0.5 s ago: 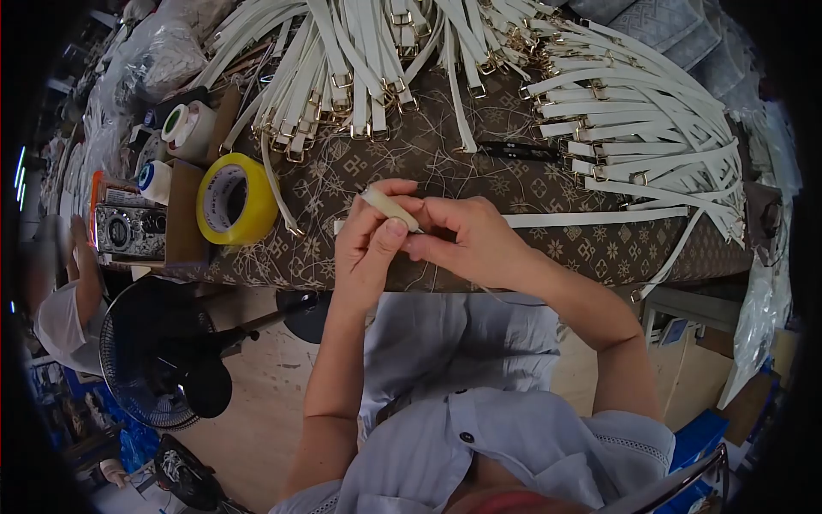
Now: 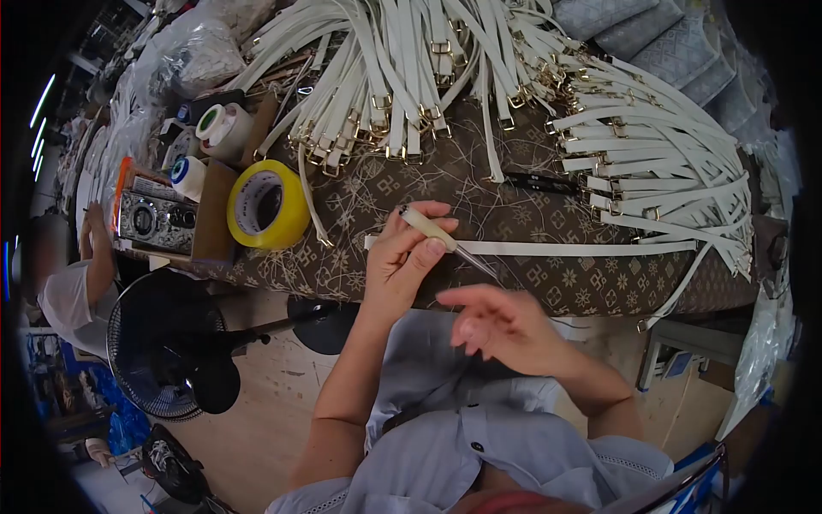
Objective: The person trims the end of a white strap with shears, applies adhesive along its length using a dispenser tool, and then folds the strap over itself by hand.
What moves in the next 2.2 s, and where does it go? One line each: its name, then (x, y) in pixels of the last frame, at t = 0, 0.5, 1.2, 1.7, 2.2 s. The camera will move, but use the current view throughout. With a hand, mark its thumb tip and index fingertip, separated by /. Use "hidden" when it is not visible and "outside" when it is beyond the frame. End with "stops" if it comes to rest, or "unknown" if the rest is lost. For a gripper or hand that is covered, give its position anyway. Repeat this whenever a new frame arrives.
cream-handled metal pen-like tool: (447, 242) (507, 234) (575, 211) (580, 207) (582, 205)
left hand: (444, 245)/(451, 227) (459, 260)/(463, 233) (488, 263)/(491, 241) (484, 263)/(493, 246) (488, 252)/(487, 240)
right hand: (466, 315)/(452, 295) (541, 242)/(505, 203) (575, 188)/(567, 198) (583, 184)/(563, 180) (584, 184)/(565, 176)

